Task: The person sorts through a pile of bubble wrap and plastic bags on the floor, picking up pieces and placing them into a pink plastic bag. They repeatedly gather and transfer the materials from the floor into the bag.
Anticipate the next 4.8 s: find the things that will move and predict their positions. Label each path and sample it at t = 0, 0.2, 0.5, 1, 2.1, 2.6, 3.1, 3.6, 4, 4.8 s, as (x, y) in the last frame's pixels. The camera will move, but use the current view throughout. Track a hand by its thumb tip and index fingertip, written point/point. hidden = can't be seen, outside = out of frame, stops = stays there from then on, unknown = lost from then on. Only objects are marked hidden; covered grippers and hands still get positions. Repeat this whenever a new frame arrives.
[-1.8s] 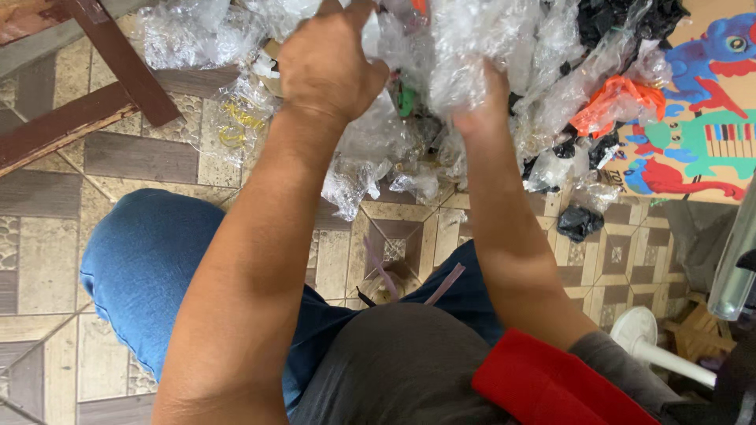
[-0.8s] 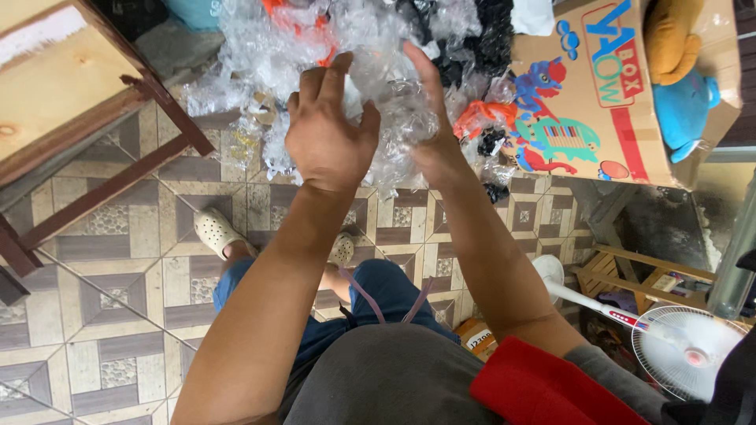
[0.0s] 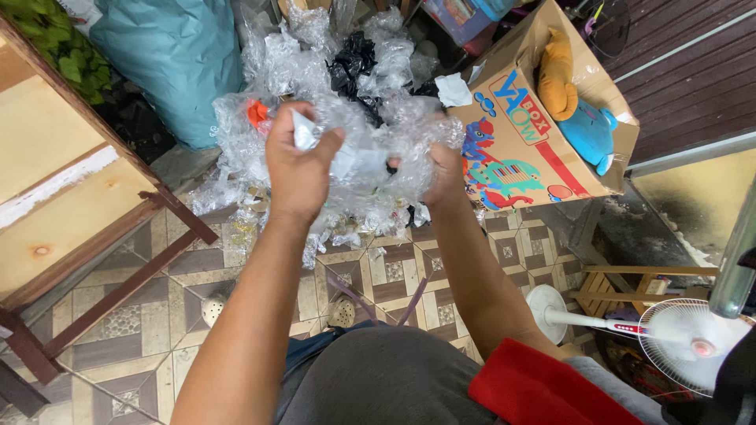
crumpled clear bubble wrap: (419, 151) (435, 143) (403, 152) (411, 151) (392, 157) (393, 160) (383, 160) (376, 223) (344, 258) (333, 291)
clear plastic wad with white label: (328, 136) (338, 160) (367, 172) (382, 172) (312, 142) (342, 172) (238, 231) (170, 365) outside outside
left hand: (343, 135)/(321, 113) (335, 168)/(337, 136) (391, 193)/(371, 135) (403, 188)/(390, 130) (334, 147)/(313, 132) (362, 184)/(341, 142) (264, 234)/(176, 193) (204, 370)/(83, 345) outside outside
right hand: (430, 143)/(418, 127) (443, 127)/(428, 119) (413, 141)/(397, 127) (407, 167)/(401, 117) (391, 157)/(378, 127) (386, 158)/(376, 124) (378, 161)/(389, 108) (360, 225)/(385, 168) (325, 274)/(352, 210) (313, 302)/(309, 236)

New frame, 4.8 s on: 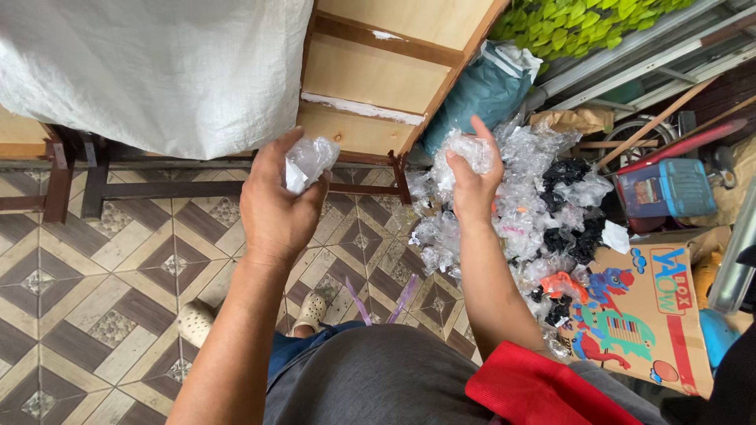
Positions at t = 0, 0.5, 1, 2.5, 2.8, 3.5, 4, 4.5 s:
crumpled clear bubble wrap: (463, 161) (438, 151) (365, 122) outside outside outside outside hidden
clear plastic wad with white label: (310, 162) (262, 151) (196, 151) hidden hidden hidden hidden hidden
left hand: (327, 175)/(296, 118) (285, 174)/(221, 104) (219, 168)/(176, 109) outside outside outside outside outside
right hand: (452, 153)/(480, 116) (426, 144)/(454, 107) (347, 120)/(377, 62) (133, 5)/outside (137, 6)/outside outside outside outside

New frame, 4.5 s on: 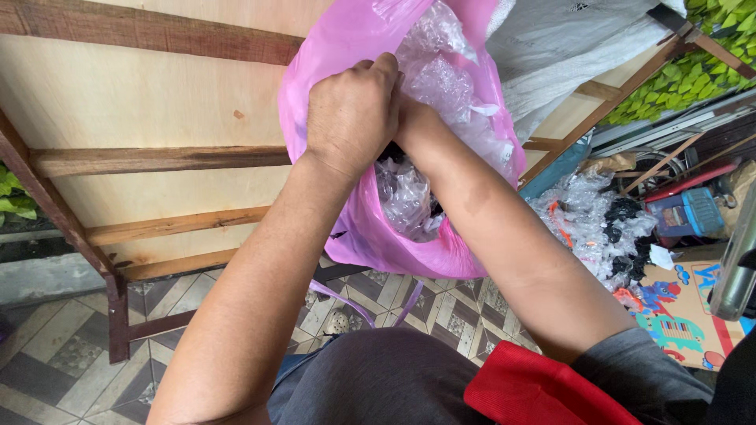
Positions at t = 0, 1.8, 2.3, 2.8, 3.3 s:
pink plastic bag: (402, 142) (447, 167) (428, 277) (408, 269) (386, 258)
right hand: (358, 98)/(356, 77) (558, 185)/(564, 181) (519, 275)/(497, 266) (495, 281)/(481, 271) (474, 265)/(467, 223)

